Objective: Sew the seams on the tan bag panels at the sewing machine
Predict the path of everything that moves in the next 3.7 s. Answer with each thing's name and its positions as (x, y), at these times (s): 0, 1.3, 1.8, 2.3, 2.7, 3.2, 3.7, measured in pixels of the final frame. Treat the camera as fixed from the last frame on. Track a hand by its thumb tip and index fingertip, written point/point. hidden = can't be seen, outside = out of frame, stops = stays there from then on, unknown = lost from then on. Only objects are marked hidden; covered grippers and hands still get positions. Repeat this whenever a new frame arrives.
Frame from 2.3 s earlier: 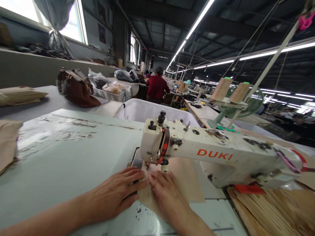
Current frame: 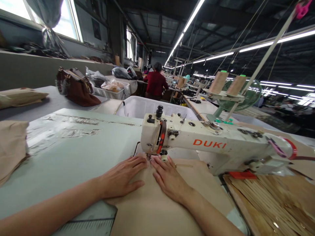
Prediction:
tan fabric panel with zipper: (165, 203) (167, 196) (165, 202) outside outside outside outside
left hand: (142, 184)/(150, 168) (142, 180)/(151, 163) (136, 187)/(146, 166) (117, 224)/(126, 191) (143, 227)/(142, 227) unknown
right hand: (154, 175)/(150, 162) (154, 171)/(151, 161) (172, 162)/(171, 154) (170, 195)/(170, 197) (168, 229)/(169, 233) outside outside

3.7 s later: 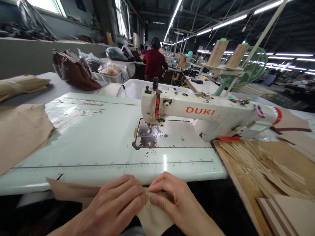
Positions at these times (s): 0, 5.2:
tan fabric panel with zipper: (125, 206) (180, 162)
right hand: (151, 196)/(149, 195) (153, 145)/(149, 144)

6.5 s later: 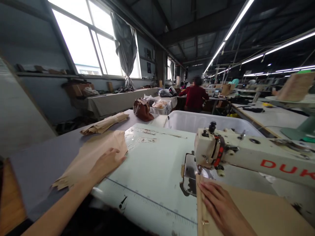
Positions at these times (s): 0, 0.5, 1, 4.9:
tan bag panel with slot: (94, 156) (95, 155) hidden (156, 190)
right hand: (203, 200)/(198, 186) (203, 200)/(198, 185) (203, 200)/(198, 186) (184, 223)/(181, 223)

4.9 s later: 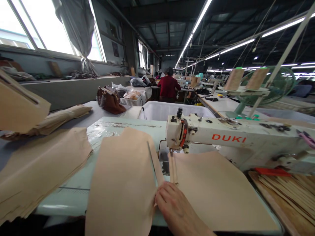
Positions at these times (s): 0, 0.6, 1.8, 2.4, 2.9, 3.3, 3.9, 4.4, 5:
tan fabric panel with zipper: (217, 190) (217, 190) (221, 194) (220, 196) (218, 198) (216, 195) (212, 183) (210, 180) (219, 191)
tan bag panel with slot: (125, 184) (133, 185) (147, 191) (148, 197) (148, 196) (147, 193) (148, 179) (146, 175) (147, 190)
tan bag panel with slot: hidden (77, 164) (88, 168) stops
right hand: (158, 201)/(156, 202) (176, 179)/(171, 177) (177, 192)/(171, 174) (177, 189)/(170, 174) (180, 188)/(169, 173) (184, 176)/(176, 169) (179, 167)/(172, 159) (180, 168)/(173, 158) (190, 211)/(186, 210)

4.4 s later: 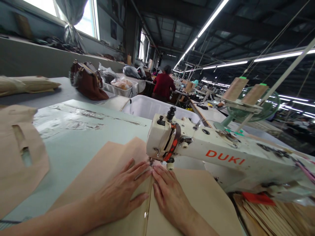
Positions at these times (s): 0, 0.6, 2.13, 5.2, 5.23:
tan fabric panel with zipper: (192, 203) (204, 231) outside (195, 193) (195, 192)
tan bag panel with slot: (106, 193) (97, 227) outside (108, 189) (108, 187)
left hand: (145, 192)/(154, 171) outside/(146, 207) outside (133, 233)/(150, 220) (133, 233)/(150, 220)
right hand: (158, 184)/(151, 170) outside outside (160, 200)/(146, 185) (160, 198)/(146, 183)

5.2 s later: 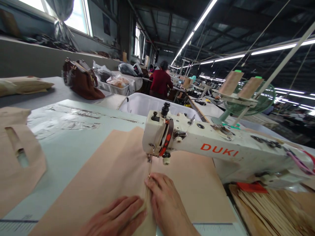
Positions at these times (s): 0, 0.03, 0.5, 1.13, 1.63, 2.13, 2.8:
tan fabric panel with zipper: (192, 187) (192, 185) (192, 178) (192, 176) (190, 169) (190, 165) (188, 163)
tan bag panel with slot: (106, 187) (106, 185) (113, 178) (110, 179) (120, 164) (122, 153) (122, 149)
left hand: (132, 227)/(148, 214) (132, 227)/(148, 214) outside/(152, 196) outside/(148, 201) (143, 229)/(152, 179) (143, 211)/(156, 168) (145, 199)/(155, 164)
right hand: (158, 194)/(144, 181) (158, 193)/(144, 180) (154, 170)/(151, 166) (156, 158)/(155, 155) (159, 170)/(151, 166) (160, 170)/(152, 167) (161, 166)/(156, 167)

